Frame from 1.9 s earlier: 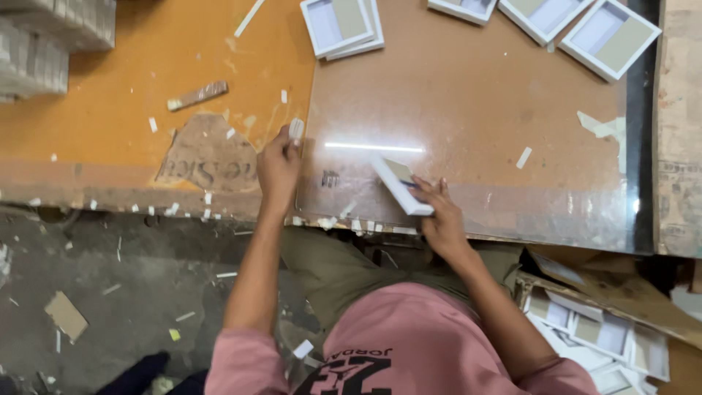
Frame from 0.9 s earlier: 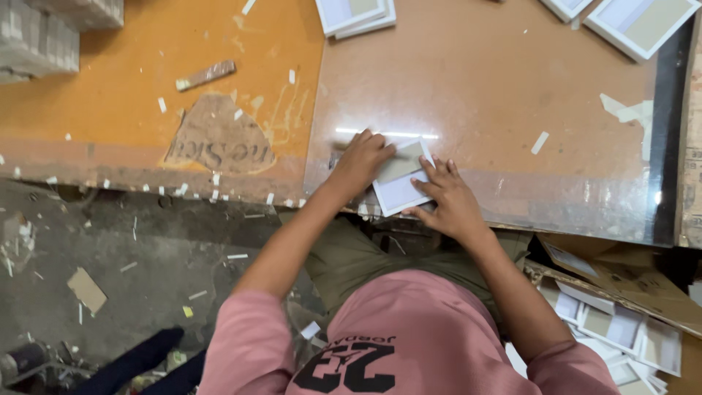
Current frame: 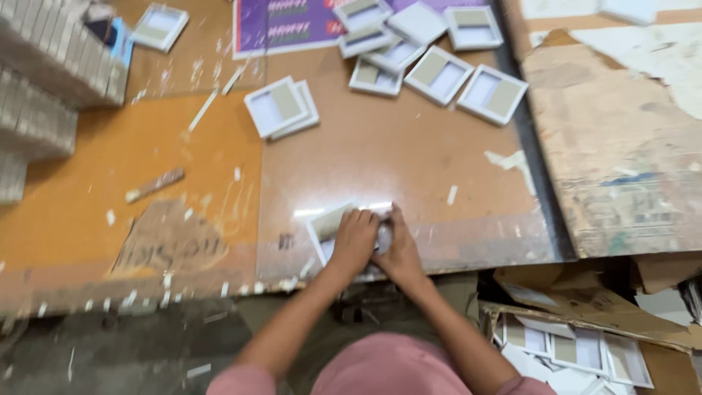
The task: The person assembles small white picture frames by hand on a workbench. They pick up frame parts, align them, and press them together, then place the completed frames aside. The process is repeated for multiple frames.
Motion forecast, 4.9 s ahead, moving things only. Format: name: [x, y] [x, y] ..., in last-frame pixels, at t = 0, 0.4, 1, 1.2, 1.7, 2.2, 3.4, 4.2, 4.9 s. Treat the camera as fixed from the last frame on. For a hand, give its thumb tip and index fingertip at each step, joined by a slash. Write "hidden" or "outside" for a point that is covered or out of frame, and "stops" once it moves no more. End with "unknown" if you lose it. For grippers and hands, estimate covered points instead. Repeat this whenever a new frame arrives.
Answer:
white cardboard frame tray: [342, 232] [342, 215] [344, 228] [340, 219] [341, 216] [342, 226] [331, 224] [343, 242] [536, 316]
pale flat smoothing stick: [353, 222] [334, 250] [147, 220] [173, 196] [315, 177] [294, 216] [319, 247] [328, 211] [262, 231]
brown taped stick: [156, 184] [156, 184] [156, 184] [188, 158] outside hidden hidden hidden hidden
left hand: [374, 230]/[376, 222] [350, 256]/[354, 242] [169, 184]/[146, 165] [205, 166]/[194, 157] [326, 181]/[323, 156] [319, 200]/[324, 187] [357, 253]/[365, 242] [337, 204]/[340, 194] [248, 201]/[256, 193]
right hand: [368, 254]/[392, 207] [362, 255]/[359, 227] [357, 252]/[371, 239] [354, 245]/[369, 231] [355, 248]/[371, 235] [357, 248]/[375, 201] [357, 242]/[371, 212] [353, 239]/[370, 216] [487, 329]/[534, 289]

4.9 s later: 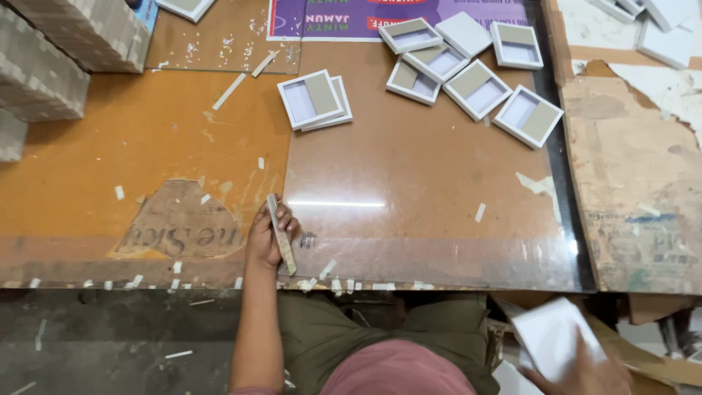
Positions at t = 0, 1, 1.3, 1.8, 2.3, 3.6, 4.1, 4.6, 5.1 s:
white cardboard frame tray: [309, 99] [317, 103] [444, 188] [446, 210] [440, 202] [445, 199] [443, 202] stops
right hand: [508, 350]/[556, 314] [298, 134]/[316, 99] [404, 206]/[438, 181] [459, 224]/[447, 219] [445, 223]/[442, 216] [448, 222]/[449, 214] [447, 222]/[448, 216] [445, 225]/[447, 217] [437, 228]/[442, 221]

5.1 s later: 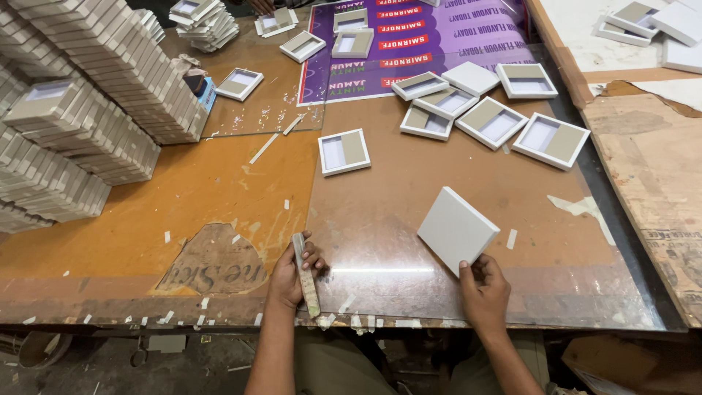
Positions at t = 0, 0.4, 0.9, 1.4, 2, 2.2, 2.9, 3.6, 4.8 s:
pale flat smoothing stick: [306, 274] [305, 274] [321, 271] [358, 229] [337, 245] [330, 251] [304, 271] [383, 282] [384, 271]
white cardboard frame tray: [457, 230] [453, 230] [405, 246] [399, 256] [395, 256] [396, 254] [390, 255] [396, 258] [399, 253]
left hand: [296, 238]/[309, 234] [293, 238]/[308, 233] [321, 239]/[325, 229] [380, 229]/[386, 224] [382, 222]/[380, 223] [412, 230]/[412, 230] [310, 268]/[315, 259] [399, 281]/[393, 266] [405, 270]/[396, 258]
right hand: [465, 262]/[471, 256] [451, 271]/[460, 259] [391, 291]/[393, 271] [390, 287]/[392, 275] [398, 286]/[413, 249] [397, 285]/[433, 244] [389, 290]/[390, 274] [425, 278]/[406, 273] [392, 298]/[397, 271]

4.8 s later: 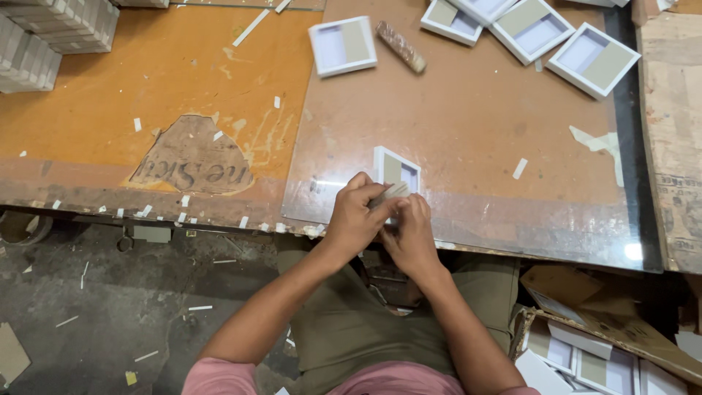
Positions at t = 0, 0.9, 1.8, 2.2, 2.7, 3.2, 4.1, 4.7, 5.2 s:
pale flat smoothing stick: [380, 200] [392, 228] [367, 215] [311, 158] [356, 170] [374, 230] [361, 246] [361, 267] hidden
white cardboard frame tray: [396, 181] [375, 192] [377, 198] [363, 211] [381, 204] [376, 199] [372, 200] [632, 348] hidden
left hand: [404, 201]/[394, 187] [411, 231]/[402, 219] [384, 217]/[382, 197] [328, 150]/[330, 138] [388, 156]/[387, 143] [393, 225]/[400, 213] [356, 256]/[378, 247] [378, 286]/[387, 272] [387, 265]/[387, 255]
right hand: [382, 226]/[392, 199] [390, 246]/[386, 216] [368, 241]/[370, 214] [372, 237]/[374, 218] [385, 247]/[413, 166] [390, 232]/[416, 168] [385, 243]/[390, 185] [584, 324]/[627, 300] outside/[626, 12]

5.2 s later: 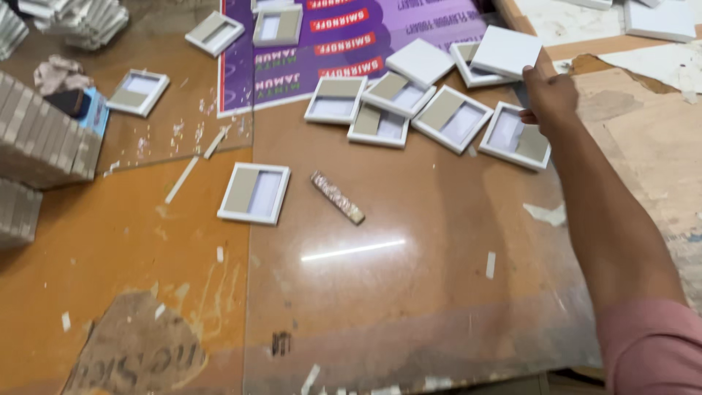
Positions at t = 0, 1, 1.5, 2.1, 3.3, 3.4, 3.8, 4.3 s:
pale flat smoothing stick: hidden hidden outside [328, 276] outside [307, 356] [319, 345] [283, 370]
white cardboard frame tray: [507, 52] outside hidden hidden hidden hidden hidden hidden
white cardboard frame tray: [518, 136] [518, 136] [523, 143] [389, 294] [388, 273] [377, 262] [353, 273] [355, 322]
left hand: [377, 391]/[375, 377] [394, 393]/[396, 377] outside [345, 287]/[354, 271] outside [307, 370]/[312, 347] [323, 359]/[325, 335] [285, 382]/[288, 355]
right hand: [533, 77]/[541, 95] outside [508, 181]/[514, 163] [386, 349]/[382, 301] [367, 309]/[370, 299] [359, 292]/[359, 283] [360, 263]/[349, 274] [345, 379]/[352, 338]

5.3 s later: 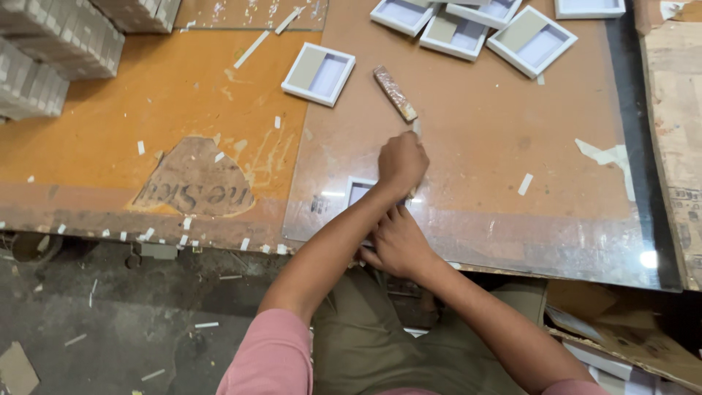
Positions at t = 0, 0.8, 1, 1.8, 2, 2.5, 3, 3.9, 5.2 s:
pale flat smoothing stick: [414, 154] [317, 135] [359, 158] [367, 170] [373, 184] [380, 245] [336, 179] [344, 225] [343, 177]
white cardboard frame tray: [375, 205] [411, 196] [406, 202] [391, 210] [388, 207] [369, 210] [361, 216] [362, 214] [388, 211]
left hand: [419, 146]/[417, 146] [323, 138]/[325, 132] [358, 168]/[360, 147] [364, 173]/[369, 154] [373, 194]/[374, 169] [380, 244]/[385, 225] [344, 203]/[356, 175] [354, 210]/[352, 206] [339, 181]/[340, 168]
right hand: [362, 250]/[367, 218] [413, 212]/[409, 183] [423, 220]/[404, 192] [395, 245]/[388, 214] [387, 247]/[384, 214] [406, 249]/[386, 219] [390, 237]/[372, 222] [381, 247]/[367, 231] [436, 213]/[410, 207]

